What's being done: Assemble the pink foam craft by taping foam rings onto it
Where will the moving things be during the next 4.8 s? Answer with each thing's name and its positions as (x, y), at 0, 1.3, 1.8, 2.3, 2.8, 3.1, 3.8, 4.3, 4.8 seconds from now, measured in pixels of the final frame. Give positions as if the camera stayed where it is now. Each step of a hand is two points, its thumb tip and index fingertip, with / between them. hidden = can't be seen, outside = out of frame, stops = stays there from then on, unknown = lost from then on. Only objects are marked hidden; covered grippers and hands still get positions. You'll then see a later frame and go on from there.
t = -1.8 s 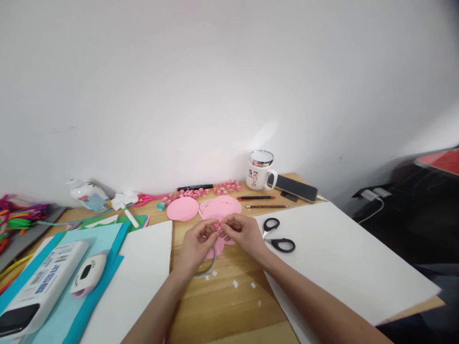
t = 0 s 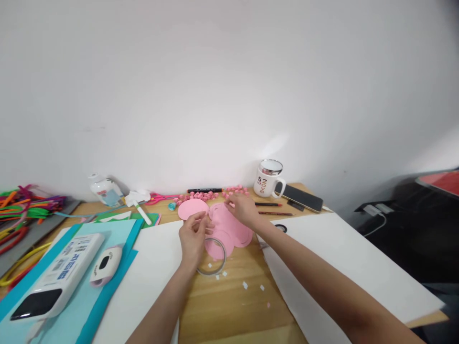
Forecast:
pink spiral-cut strip: (219, 246) (218, 243) (217, 238) (228, 226) (238, 207) (225, 219) (221, 221) (228, 226) (215, 244)
thin roll of tape: (211, 256) (211, 256) (211, 256) (235, 246) (242, 258) stops
left hand: (208, 217)/(206, 214) (208, 224)/(210, 221) (204, 219)/(205, 214) (208, 217)/(211, 221) (218, 219)/(220, 220) (238, 240)/(234, 224) (213, 216)/(218, 220) (219, 220)/(222, 228) (213, 216)/(217, 220)
right hand: (228, 204)/(228, 206) (225, 246)/(221, 232) (228, 241)/(224, 236) (247, 215)/(248, 208) (256, 207)/(257, 206) (240, 218)/(242, 218) (228, 236)/(228, 242) (248, 219)/(242, 214) (295, 201)/(299, 185)

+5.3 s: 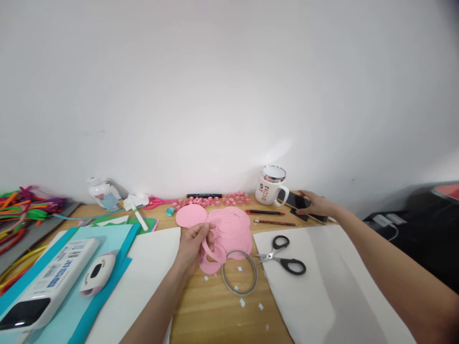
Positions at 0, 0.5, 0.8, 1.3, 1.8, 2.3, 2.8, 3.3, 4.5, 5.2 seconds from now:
pink spiral-cut strip: (212, 255) (212, 255) (211, 254) (215, 241) (216, 241) (223, 254) (222, 254) (213, 251) (222, 252) (219, 253)
thin roll of tape: (240, 272) (240, 272) (238, 273) (219, 301) (219, 301) (219, 301) (219, 301) (219, 300) (223, 288) (223, 288)
left hand: (210, 225)/(214, 231) (209, 224)/(213, 229) (203, 222)/(208, 225) (203, 223)/(207, 225) (207, 225)/(211, 230) (220, 230)/(223, 233) (219, 233)/(222, 234) (212, 226)/(213, 232) (217, 232)/(218, 234) (218, 232)/(219, 233)
right hand: (297, 209)/(298, 193) (298, 204)/(303, 195) (236, 253)/(236, 265) (222, 242)/(223, 230) (227, 227)/(229, 221) (228, 231)/(229, 238) (226, 233)/(228, 242) (220, 270)/(222, 278) (225, 240)/(228, 239) (227, 236)/(225, 236)

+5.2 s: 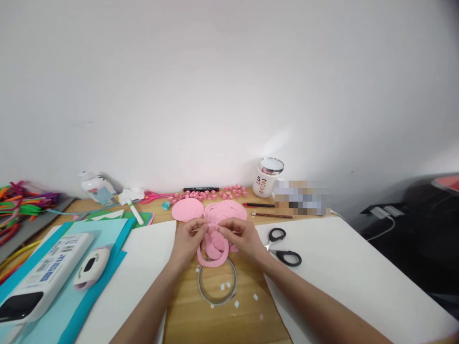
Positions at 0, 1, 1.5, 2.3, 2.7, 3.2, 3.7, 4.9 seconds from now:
left hand: (212, 225)/(214, 226) (216, 228)/(213, 231) (217, 229)/(214, 233) stops
right hand: (222, 229)/(220, 229) (220, 238)/(217, 232) (219, 237)/(217, 232) (222, 230)/(218, 230) (223, 230)/(220, 230) (223, 230)/(219, 229) (222, 231)/(219, 231) (223, 231)/(223, 220)

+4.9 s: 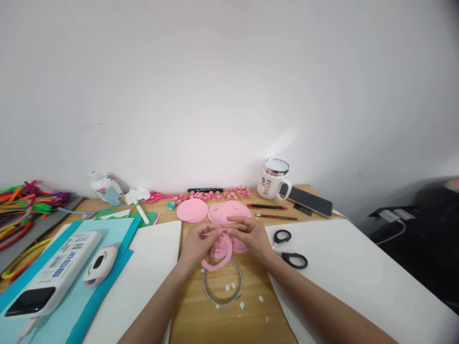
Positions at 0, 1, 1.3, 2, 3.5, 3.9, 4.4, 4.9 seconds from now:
left hand: (224, 230)/(221, 236) (228, 234)/(227, 244) (228, 235)/(227, 245) (229, 238)/(233, 244) (229, 237)/(232, 238) (227, 232)/(226, 243) stops
right hand: (228, 232)/(228, 220) (226, 239)/(235, 233) (226, 240)/(236, 234) (225, 245)/(235, 237) (234, 233)/(229, 232) (234, 227)/(235, 223) (230, 231)/(233, 227) (231, 228)/(229, 224)

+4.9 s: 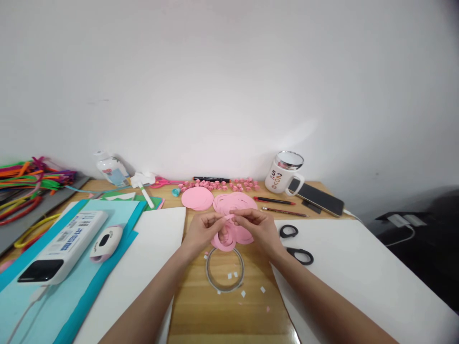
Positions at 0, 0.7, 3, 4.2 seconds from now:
left hand: (233, 219)/(230, 232) (233, 221)/(228, 235) (230, 220)/(226, 233) (223, 214)/(221, 225)

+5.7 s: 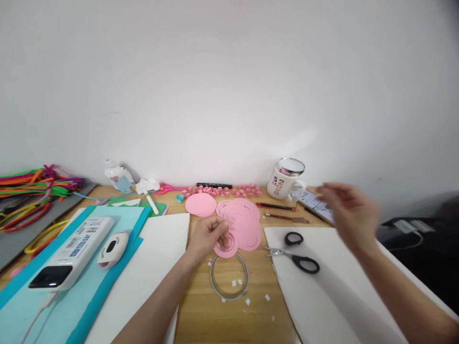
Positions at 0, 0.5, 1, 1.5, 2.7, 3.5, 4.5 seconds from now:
pink spiral-cut strip: (226, 242) (226, 243) (229, 244) (231, 241) (235, 236) stops
left hand: (233, 223)/(229, 235) (234, 227)/(231, 238) (237, 230)/(236, 241) (238, 229)/(236, 240) (234, 227)/(234, 237) stops

